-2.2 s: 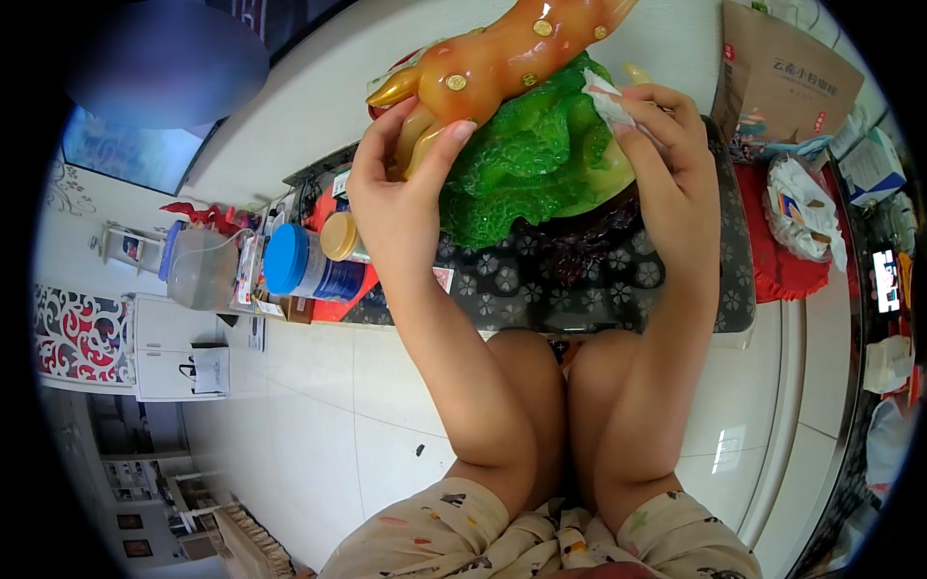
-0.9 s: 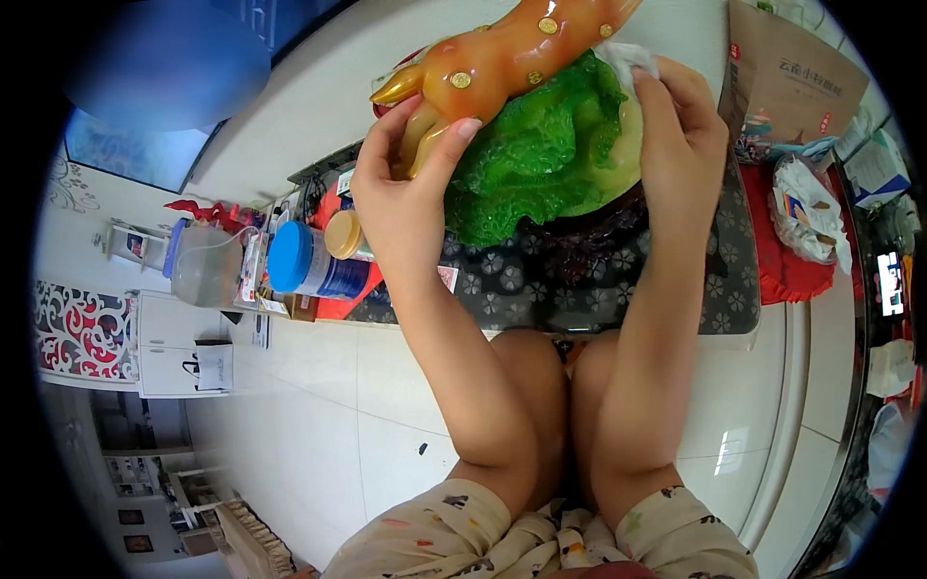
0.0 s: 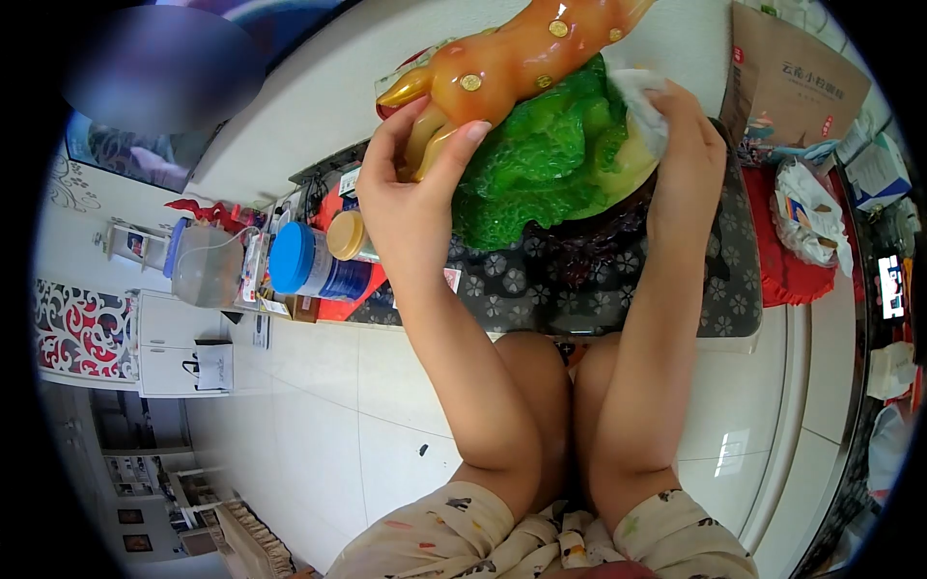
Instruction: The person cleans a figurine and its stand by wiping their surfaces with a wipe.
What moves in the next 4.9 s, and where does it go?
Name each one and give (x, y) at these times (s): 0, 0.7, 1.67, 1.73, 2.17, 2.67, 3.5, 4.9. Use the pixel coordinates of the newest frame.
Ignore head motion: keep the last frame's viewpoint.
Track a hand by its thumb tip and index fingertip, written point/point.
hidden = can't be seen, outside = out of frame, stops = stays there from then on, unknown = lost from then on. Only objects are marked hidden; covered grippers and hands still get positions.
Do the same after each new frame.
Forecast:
white wipe: (640, 104) (608, 74) (609, 71) (615, 71) (629, 79) (633, 73) (644, 94) (683, 115)
right hand: (663, 90)/(646, 87) (620, 95)/(611, 76) (632, 80)/(613, 58) (647, 78)/(627, 58) (651, 90)/(634, 69) (646, 92)/(626, 60) (616, 93)/(610, 73) (717, 103)/(678, 85)

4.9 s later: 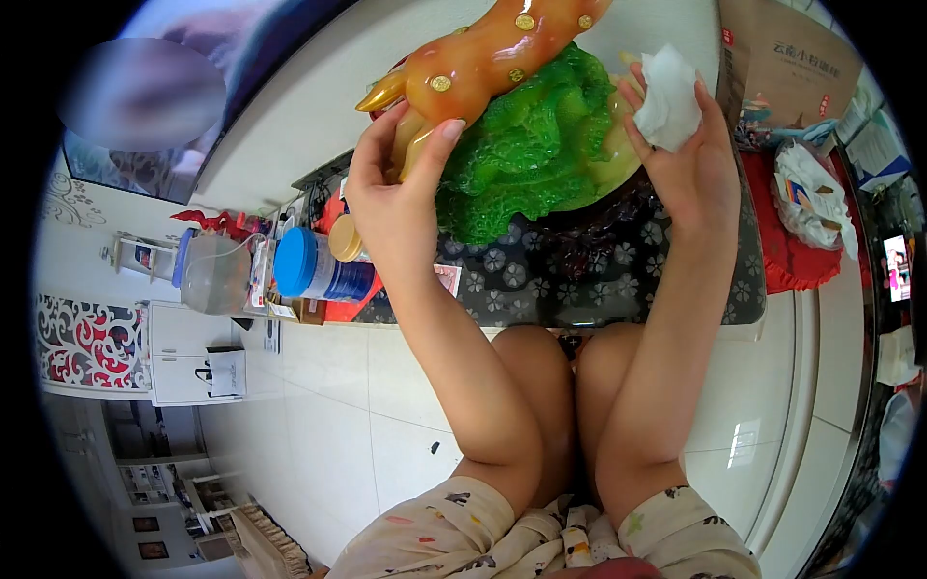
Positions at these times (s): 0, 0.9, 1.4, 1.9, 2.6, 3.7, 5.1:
white wipe: (668, 98) (675, 116) (636, 89) (589, 67) (511, 66) (505, 76) (507, 57)
deer and cabbage figurine on dark stand: hidden (524, 123) (524, 124) (525, 126) (517, 128) (491, 139) (475, 148)
right hand: (700, 83)/(661, 68) (713, 101)/(670, 73) (634, 81)/(641, 67) (608, 76)/(596, 57) (571, 52)/(527, 44) (568, 75)/(516, 65) (578, 90)/(517, 85)

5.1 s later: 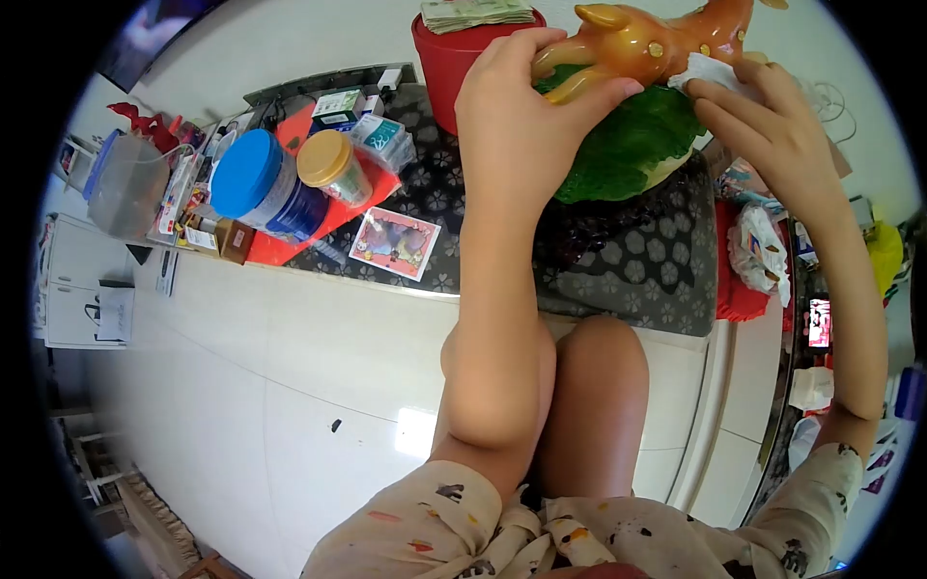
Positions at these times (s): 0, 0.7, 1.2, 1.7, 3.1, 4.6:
white wipe: (705, 74) (697, 63) (722, 57) (705, 63) (696, 74) (658, 101)
right hand: (734, 128)/(710, 100) (733, 106)/(691, 79) (765, 92)/(733, 64) (732, 107)/(694, 82) (735, 100)/(711, 84) (701, 140)/(672, 113)

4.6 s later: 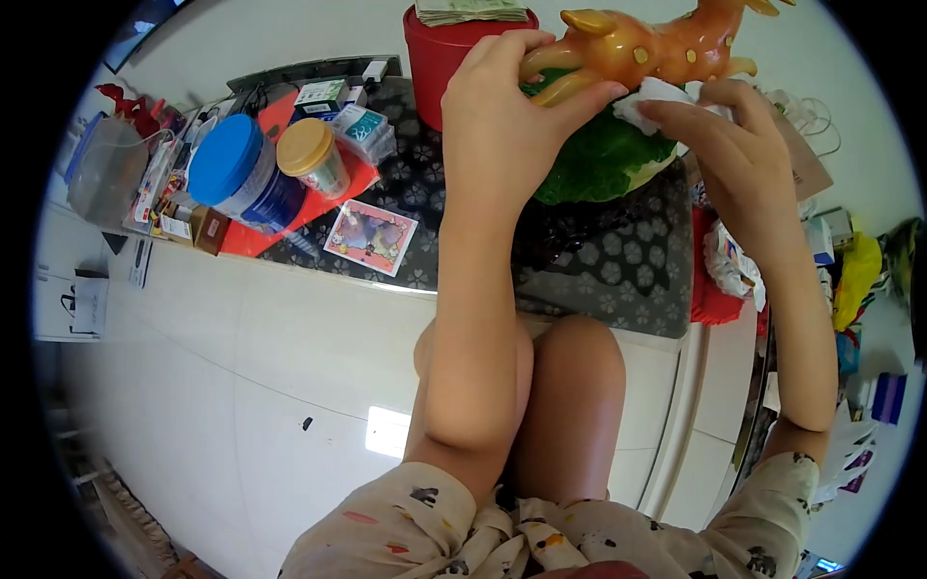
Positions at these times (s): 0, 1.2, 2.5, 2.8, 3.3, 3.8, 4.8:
white wipe: (652, 104) (701, 150) (684, 182) (685, 182) (700, 187) (681, 199) (717, 188)
deer and cabbage figurine on dark stand: (617, 123) (641, 117) (626, 121) (622, 120) (623, 120) (627, 121) (632, 123)
right hand: (692, 144)/(666, 116) (711, 157)/(728, 162) (702, 182)/(706, 183) (699, 181)/(707, 180) (703, 187)/(719, 186) (689, 200)/(705, 196) (729, 191)/(740, 196)

